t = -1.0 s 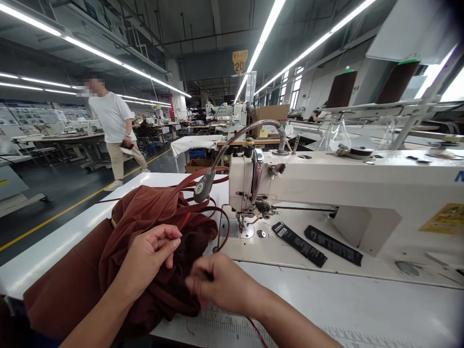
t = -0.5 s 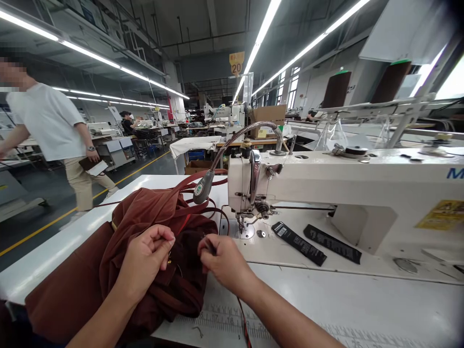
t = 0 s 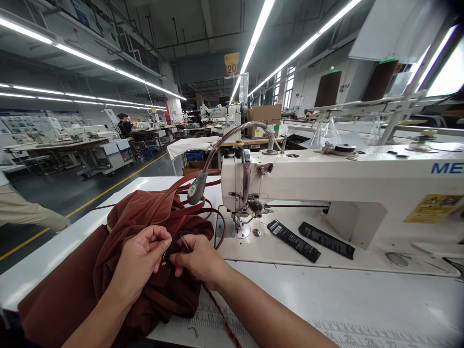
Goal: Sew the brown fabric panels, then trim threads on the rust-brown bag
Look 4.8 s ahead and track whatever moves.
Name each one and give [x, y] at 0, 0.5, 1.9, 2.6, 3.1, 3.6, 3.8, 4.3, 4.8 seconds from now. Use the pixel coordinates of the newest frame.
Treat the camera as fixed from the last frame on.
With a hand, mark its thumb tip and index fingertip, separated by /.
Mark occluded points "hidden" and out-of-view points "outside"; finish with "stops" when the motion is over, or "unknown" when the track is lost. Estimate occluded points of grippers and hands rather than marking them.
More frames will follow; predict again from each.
rust-brown fabric bag with straps: [117, 257] [119, 257] [121, 257] [126, 254] [125, 256] [120, 258] [111, 265] [104, 263] [107, 252]
long metal scissors: [203, 282] [211, 279] [229, 284] [332, 330] [426, 305] [394, 278] stops
left hand: [174, 237]/[169, 236] [174, 238]/[170, 238] [177, 247]/[174, 249] [188, 247]/[178, 232] [174, 242]/[172, 237] [169, 235]/[165, 232] [141, 221]/[137, 216] [135, 246]/[131, 247] [132, 262]/[145, 252]
right hand: [172, 257]/[175, 253] [177, 246]/[182, 247] [192, 267]/[190, 261] [314, 320]/[293, 304] [380, 277]/[378, 268] [232, 294]/[222, 295] [200, 271]/[190, 276] [184, 256]/[175, 241] [163, 245]/[160, 249]

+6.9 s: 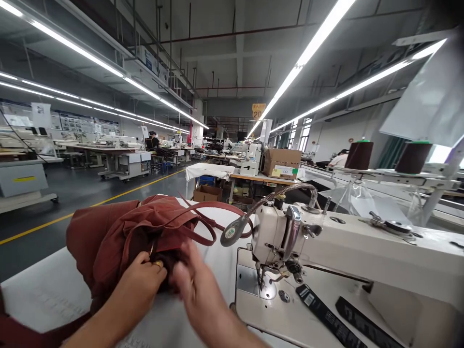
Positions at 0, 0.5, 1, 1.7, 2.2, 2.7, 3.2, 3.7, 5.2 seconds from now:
rust-brown fabric bag with straps: [130, 244] [126, 247] [144, 241] [161, 254] [158, 258] [158, 255] [164, 254] stops
left hand: [152, 271]/[160, 282] [169, 286]/[175, 298] [184, 259]/[180, 274] [184, 265]/[178, 282] [192, 283]/[182, 302] [194, 282]/[182, 299] [212, 264]/[204, 276] [209, 272]/[212, 269] [206, 283]/[207, 293]

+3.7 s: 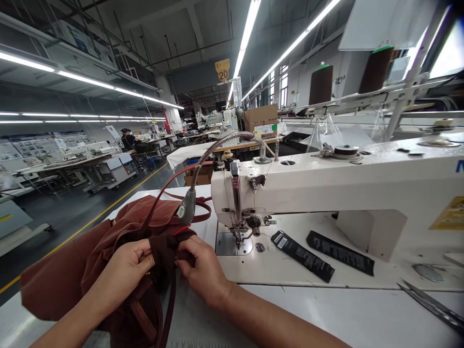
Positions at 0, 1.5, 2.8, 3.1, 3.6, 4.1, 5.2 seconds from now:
left hand: [167, 253]/[175, 249] [168, 263]/[172, 272] [163, 264]/[161, 276] [163, 266]/[164, 277] [160, 263]/[159, 277] [160, 265]/[160, 276] [159, 262]/[155, 276]
right hand: [182, 263]/[175, 257] [185, 270]/[175, 257] [184, 277]/[172, 267] [185, 273]/[173, 252] [191, 264]/[182, 265] [185, 263]/[180, 265] [182, 268]/[178, 265]

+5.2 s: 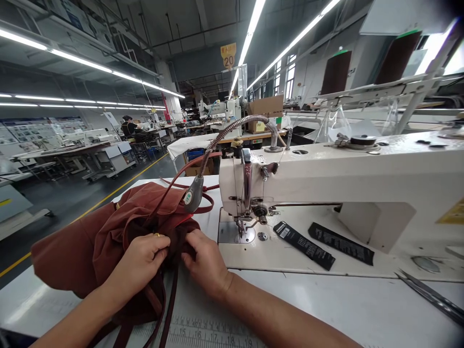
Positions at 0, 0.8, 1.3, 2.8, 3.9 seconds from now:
left hand: [165, 246]/[161, 259] [165, 245]/[165, 253] [166, 245]/[168, 251] [167, 249]/[167, 260] [168, 246]/[174, 243]
right hand: [187, 253]/[184, 250] [187, 250]/[185, 248] [182, 252]/[182, 250] [188, 252]/[187, 257] [183, 241]/[178, 239]

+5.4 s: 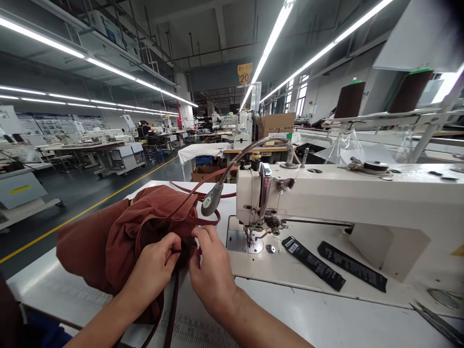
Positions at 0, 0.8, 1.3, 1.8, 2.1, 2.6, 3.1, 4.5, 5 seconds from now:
rust-brown fabric bag with straps: [127, 240] [128, 238] [130, 239] [131, 241] [131, 242] [131, 238] [132, 236] [134, 228] [156, 215]
left hand: [174, 252]/[179, 253] [175, 254]/[180, 252] [181, 248]/[177, 253] [182, 256]/[182, 260] [182, 261]/[183, 268] [186, 265]/[199, 228] [159, 263]/[165, 225] [159, 324]/[185, 313] unknown
right hand: [196, 254]/[185, 237] [189, 260]/[180, 254] [198, 256]/[193, 261] [191, 260]/[185, 257] [195, 265]/[187, 260] [187, 265]/[178, 257] [190, 246]/[183, 252] [173, 240]/[171, 242] [190, 243]/[190, 243]

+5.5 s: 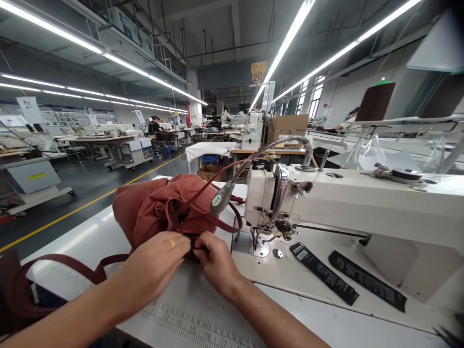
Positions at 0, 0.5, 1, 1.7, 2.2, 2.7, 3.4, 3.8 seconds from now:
left hand: [184, 261]/[194, 257] [194, 250]/[200, 255] [197, 251]/[205, 257] [194, 255]/[208, 259] [195, 260]/[210, 264] [203, 253]/[212, 254] [199, 254]/[206, 258] [198, 252]/[202, 258]
right hand: [201, 252]/[200, 253] [207, 254]/[207, 257] [211, 254]/[211, 251] [217, 255]/[220, 249] [219, 263]/[217, 252] [224, 258]/[220, 251] [213, 261]/[210, 252] [209, 252]/[215, 250]

